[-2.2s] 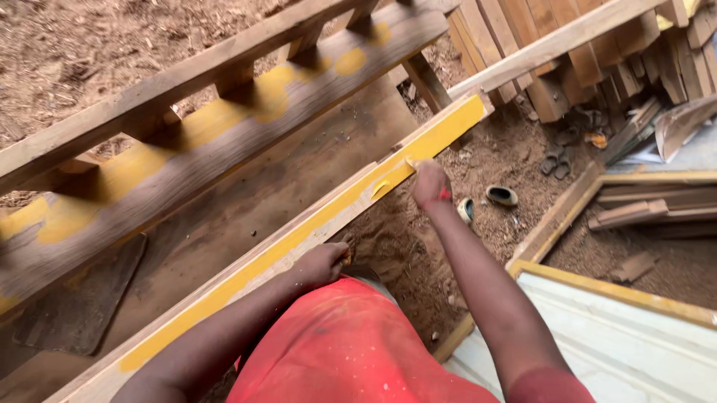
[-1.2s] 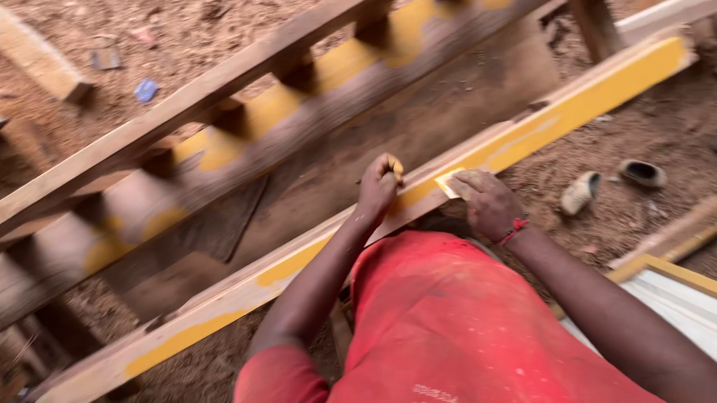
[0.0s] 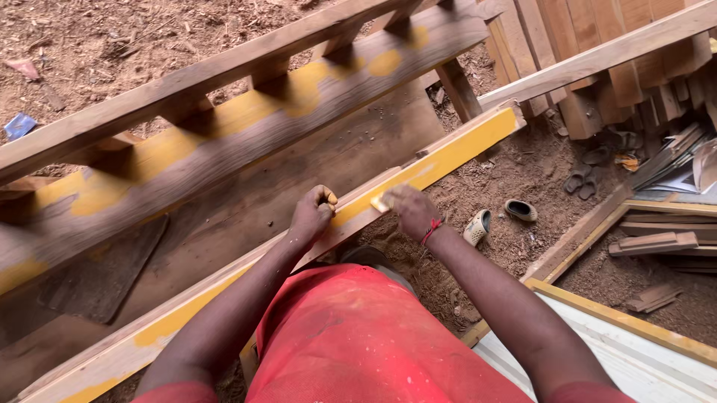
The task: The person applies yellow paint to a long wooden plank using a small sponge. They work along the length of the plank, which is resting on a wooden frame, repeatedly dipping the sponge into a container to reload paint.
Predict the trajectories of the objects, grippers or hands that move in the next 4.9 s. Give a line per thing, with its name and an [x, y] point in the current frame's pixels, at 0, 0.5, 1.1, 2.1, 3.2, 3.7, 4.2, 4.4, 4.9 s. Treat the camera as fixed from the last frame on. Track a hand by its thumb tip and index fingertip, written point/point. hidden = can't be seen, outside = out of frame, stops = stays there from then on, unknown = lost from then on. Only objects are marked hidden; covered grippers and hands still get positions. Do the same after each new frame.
small flat paint applicator with yellow edge: [382, 203] [400, 190] [416, 179] [360, 218] [423, 318] [423, 292] [390, 241] [377, 232] [334, 212]
left hand: [326, 206]/[332, 203] [320, 206]/[328, 204] [319, 204]/[326, 201] [306, 195]/[311, 189] [453, 191]/[454, 175] [394, 253]/[391, 249] [347, 268]/[340, 275] [329, 272]/[318, 280] [266, 254]/[263, 270]
right hand: [399, 203]/[383, 197] [417, 197]/[399, 188] [436, 184]/[417, 177] [368, 230]/[366, 226] [424, 330]/[424, 312] [424, 301]/[422, 286] [392, 251]/[388, 235] [377, 242]/[375, 223] [354, 220]/[334, 209]

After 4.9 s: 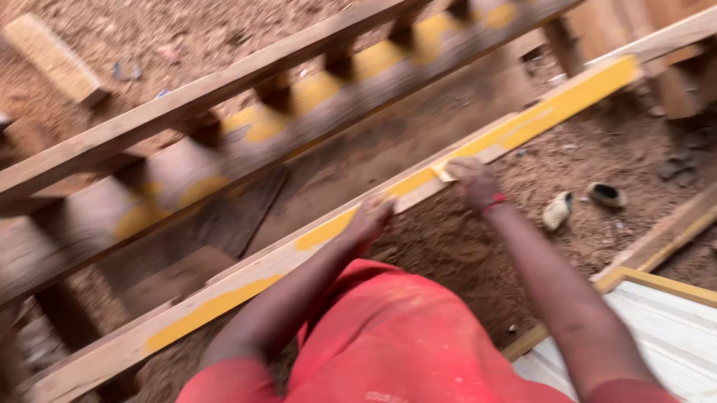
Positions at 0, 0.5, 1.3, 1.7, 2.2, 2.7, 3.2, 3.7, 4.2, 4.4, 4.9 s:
small flat paint applicator with yellow edge: [445, 170] [440, 190] [395, 200] [391, 207] [454, 156] [411, 175] [297, 203] [435, 242] [431, 269] [435, 246] [386, 207]
left hand: [392, 199]/[388, 213] [370, 184]/[371, 192] [336, 172]/[337, 184] [345, 167]/[345, 175] [299, 173]/[298, 183] [319, 162]/[319, 173] [299, 141]/[303, 148] [421, 189]/[415, 160] [432, 171]/[423, 154] [380, 193]/[370, 191] [206, 260]/[195, 267]
right hand: [463, 177]/[445, 167] [456, 192]/[439, 185] [414, 212]/[400, 197] [400, 211]/[388, 201] [450, 166]/[451, 160] [416, 185]/[419, 182] [304, 214]/[300, 210] [441, 251]/[440, 238] [436, 276]/[430, 264] [438, 255]/[431, 244] [396, 213]/[386, 200]

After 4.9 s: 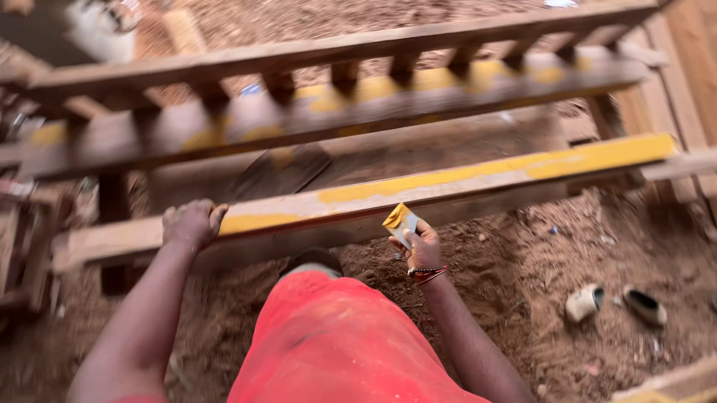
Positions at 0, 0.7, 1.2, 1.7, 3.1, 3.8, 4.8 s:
small flat paint applicator with yellow edge: [400, 223] [321, 219] [326, 218] [333, 211] [353, 215] [376, 211] [384, 226]
left hand: [226, 209]/[216, 213] [301, 199]/[297, 206] [283, 175]/[289, 185] [293, 184]/[300, 184] [303, 178]/[308, 186] [299, 173]/[307, 182] [292, 182]/[295, 186]
right hand: [407, 231]/[403, 216] [330, 231]/[320, 215] [333, 227]/[333, 223] [342, 229]/[335, 210] [362, 221]/[356, 209] [379, 220]/[382, 219] [382, 239]/[382, 227]

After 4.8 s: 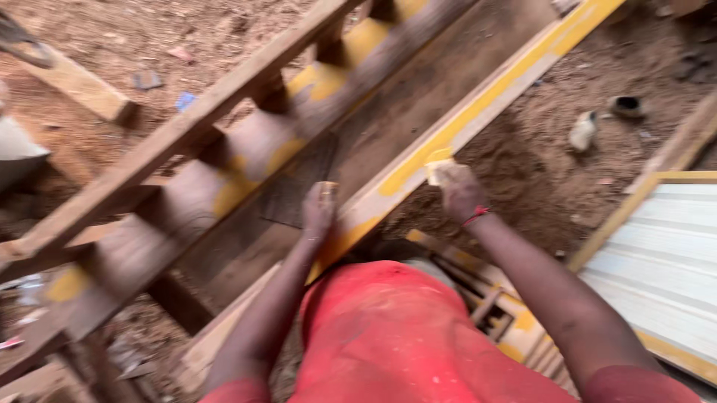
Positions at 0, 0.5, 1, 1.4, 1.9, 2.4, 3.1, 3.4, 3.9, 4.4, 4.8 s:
small flat paint applicator with yellow edge: [438, 171] [438, 160] [431, 235] [432, 231] [383, 201] [395, 203] [369, 201] [351, 249] [319, 252] [314, 240] [326, 276]
left hand: [330, 185]/[333, 187] [337, 189]/[339, 192] [367, 231]/[351, 211] [353, 248]/[334, 220] [305, 296]/[280, 266] [307, 294]/[280, 268] [300, 282]/[279, 247] [300, 281]/[273, 249] [297, 263]/[285, 247] [272, 253]/[259, 233] [282, 256]/[256, 234]
right hand: [444, 183]/[436, 173] [443, 173]/[445, 169] [438, 238]/[429, 229] [439, 234]/[428, 226] [388, 209]/[383, 205] [407, 205]/[402, 201] [382, 215]/[371, 208] [367, 258]/[348, 246] [331, 264]/[315, 250] [325, 266]/[326, 254] [343, 284]/[329, 274]

